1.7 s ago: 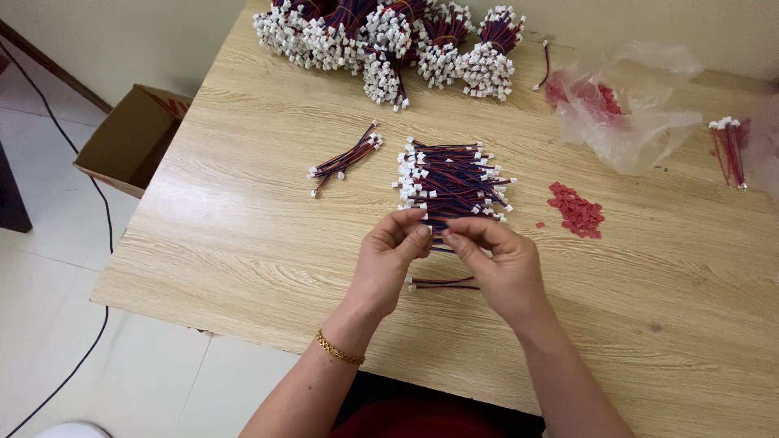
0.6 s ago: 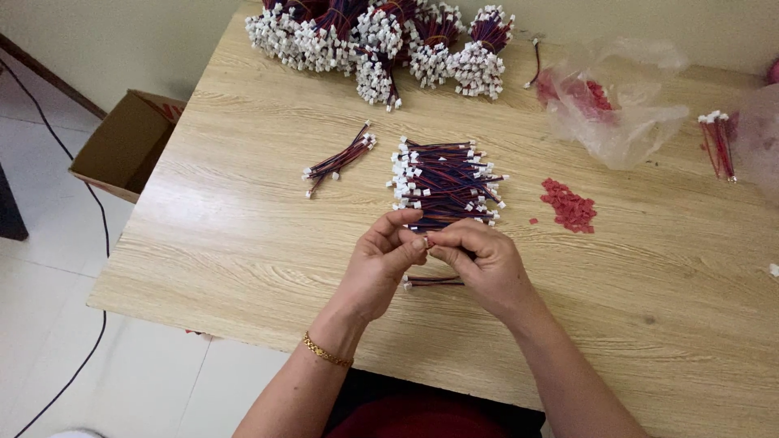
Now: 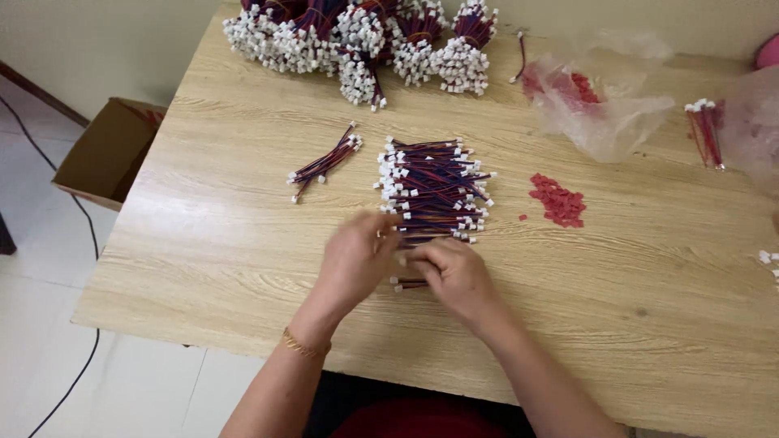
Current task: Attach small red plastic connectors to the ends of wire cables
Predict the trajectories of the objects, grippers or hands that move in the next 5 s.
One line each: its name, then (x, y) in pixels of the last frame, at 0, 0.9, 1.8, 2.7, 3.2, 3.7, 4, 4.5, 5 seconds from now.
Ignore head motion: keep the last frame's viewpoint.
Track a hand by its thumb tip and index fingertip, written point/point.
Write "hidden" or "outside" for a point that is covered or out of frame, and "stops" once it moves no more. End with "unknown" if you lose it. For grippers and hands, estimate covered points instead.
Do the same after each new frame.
red and blue cable with white plugs: (428, 263) (440, 278) hidden hidden hidden hidden hidden hidden hidden
red and blue cable with white plugs: hidden (439, 196) (446, 245) (449, 252) (440, 260) hidden hidden hidden hidden
red and blue cable with white plugs: hidden hidden hidden hidden hidden hidden (432, 186) (427, 180) (425, 208)
left hand: (398, 238)/(400, 222) (411, 189)/(404, 185) (415, 239)/(406, 216) (415, 247)/(410, 218) (417, 268)/(418, 241) (407, 176)/(407, 171) (403, 183)/(403, 177) (382, 175)/(382, 163) (379, 210)/(377, 202)
right hand: (412, 263)/(407, 259) (524, 215)/(526, 213) (421, 243)/(422, 235) (425, 250)/(417, 245) (414, 267)/(413, 260) (483, 255)/(472, 242) (554, 231)/(551, 219) (544, 236)/(541, 224) (533, 228)/(535, 225)

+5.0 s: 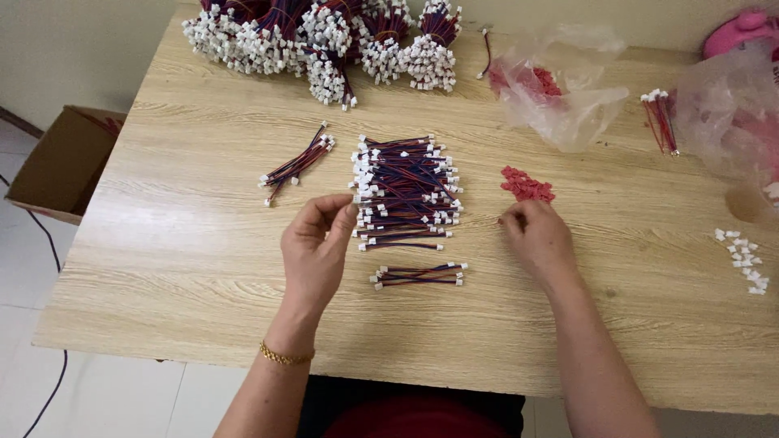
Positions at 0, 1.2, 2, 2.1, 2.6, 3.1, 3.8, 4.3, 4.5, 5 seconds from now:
red and blue cable with white plugs: (399, 203) (415, 246) (415, 261) (419, 269) (413, 268) hidden hidden hidden hidden hidden
red and blue cable with white plugs: hidden hidden hidden hidden hidden (409, 171) (411, 235) (425, 227) stops
small red connector: (500, 220) (383, 247) hidden hidden hidden hidden hidden hidden hidden hidden
left hand: (353, 207)/(351, 199) (377, 245)/(368, 224) (386, 265)/(379, 238) (393, 273)/(389, 247) (354, 185)/(357, 175) (368, 179)/(365, 169) (371, 235)/(370, 224) (378, 233)/(377, 223) stops
right hand: (506, 218)/(508, 215) (382, 247)/(385, 238) (388, 272)/(383, 262) (388, 281)/(387, 271) (395, 271)/(385, 267) (504, 228)/(506, 217) (513, 215)/(514, 212) (506, 213)/(512, 201) (503, 208)/(509, 203) (474, 218)/(478, 217)

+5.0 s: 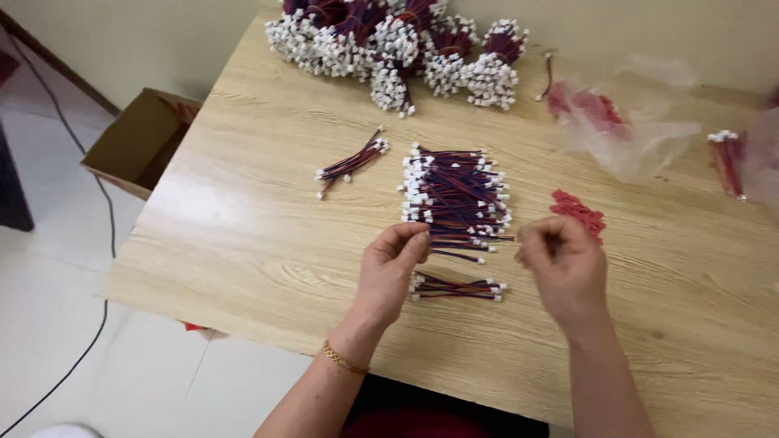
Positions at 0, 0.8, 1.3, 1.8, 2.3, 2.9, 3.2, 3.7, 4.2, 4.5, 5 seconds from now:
red and blue cable with white plugs: (470, 238) (465, 246) (467, 253) (468, 256) (470, 256) (471, 259) (475, 267) (451, 276) (456, 281) (452, 282) hidden
small red connector: (517, 240) (447, 240) (439, 248) (440, 250) (443, 250) (442, 254) hidden hidden hidden hidden hidden
left hand: (423, 236)/(426, 227) (430, 238)/(424, 223) (432, 246)/(426, 226) (432, 250)/(426, 227) (436, 249)/(430, 225) (437, 253)/(431, 227) (447, 272)/(447, 242) (423, 170)/(426, 159) (430, 182)/(432, 170) (424, 188)/(427, 180) (420, 186)/(423, 180)
right hand: (526, 235)/(530, 233) (448, 243)/(446, 230) (439, 250)/(437, 239) (439, 257)/(441, 244) (445, 257)/(442, 248) (449, 258)/(441, 248) (448, 273)/(446, 266) (446, 276)/(436, 269) (466, 270)/(456, 263) (493, 265)/(481, 256) (575, 234)/(582, 233)

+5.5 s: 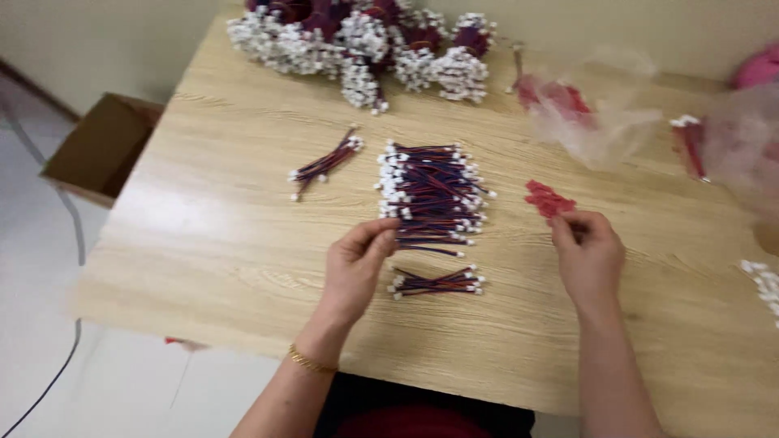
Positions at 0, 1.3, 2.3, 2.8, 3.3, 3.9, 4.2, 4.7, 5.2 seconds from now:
red and blue cable with white plugs: (436, 234) (446, 254) (442, 261) (437, 261) hidden hidden hidden hidden hidden
red and blue cable with white plugs: hidden hidden hidden hidden (423, 196) (432, 236) (433, 240) (431, 241) (424, 239)
small red connector: (551, 221) (415, 250) (414, 261) hidden hidden hidden hidden hidden hidden
left hand: (391, 234)/(395, 221) (406, 250)/(402, 231) (408, 260)/(402, 232) (386, 224)/(386, 203) (380, 202)/(383, 188) (384, 228)/(387, 224) (384, 234)/(386, 229) (388, 231)/(388, 227) (373, 225)/(377, 225)
right hand: (558, 222)/(565, 217) (415, 256)/(417, 249) (419, 264)/(413, 255) (415, 260)/(409, 255) (560, 243)/(561, 232) (545, 223)/(553, 225) (543, 226)/(551, 222) (544, 226)/(547, 227) (480, 249)/(480, 235)

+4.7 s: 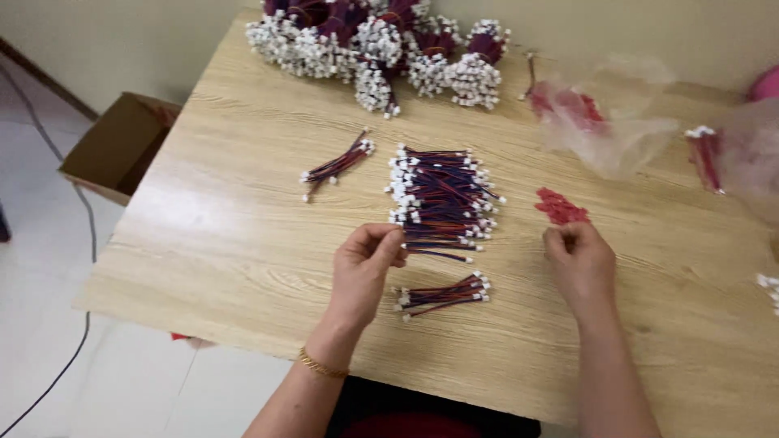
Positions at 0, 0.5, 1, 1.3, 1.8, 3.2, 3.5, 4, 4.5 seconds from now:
red and blue cable with white plugs: (441, 246) (434, 243) (449, 253) (451, 257) (453, 253) hidden hidden hidden hidden
red and blue cable with white plugs: hidden hidden hidden hidden hidden hidden (440, 173) (454, 238) (451, 234)
small red connector: hidden (480, 247) (422, 253) (423, 255) (423, 246) hidden hidden hidden hidden
left hand: (397, 235)/(398, 231) (383, 228)/(387, 228) (410, 247)/(405, 232) (413, 249)/(410, 232) (416, 243)/(411, 226) (403, 172)/(403, 169) (404, 168)/(402, 160) (411, 232)/(411, 221) (411, 230)/(416, 221)
right hand: (554, 234)/(557, 235) (490, 255)/(490, 241) (424, 257)/(425, 247) (421, 260)/(421, 248) (421, 250)/(423, 242) (557, 247)/(550, 236) (586, 247)/(592, 240) (583, 237)/(589, 239) (443, 249)/(442, 231)

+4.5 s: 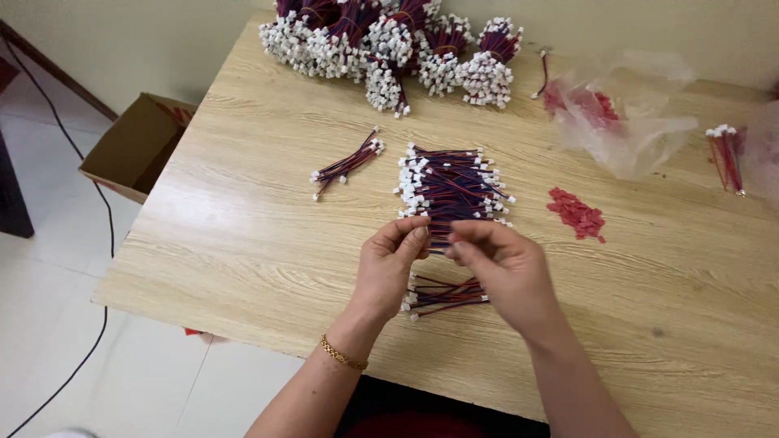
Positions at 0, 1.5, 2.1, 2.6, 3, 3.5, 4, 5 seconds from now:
red and blue cable with white plugs: (463, 234) (465, 268) (458, 268) (458, 268) (458, 268) hidden hidden hidden
red and blue cable with white plugs: hidden hidden hidden (465, 217) (466, 225) (468, 229) (467, 248) (470, 263)
small red connector: hidden hidden hidden hidden (581, 222) (431, 234) (437, 241) hidden
left hand: (422, 229)/(427, 219) (436, 271)/(437, 240) (426, 217)/(428, 214) (425, 206)/(429, 200) (422, 230)/(424, 219) (423, 234)/(419, 218) (430, 242)/(425, 221) (438, 263)/(435, 233)
right hand: (454, 248)/(453, 229) (437, 272)/(437, 267) (489, 267)/(470, 247) (596, 239)/(607, 238) (583, 231)/(585, 218) (437, 240)/(433, 230) (439, 245)/(436, 237) (439, 270)/(436, 260)

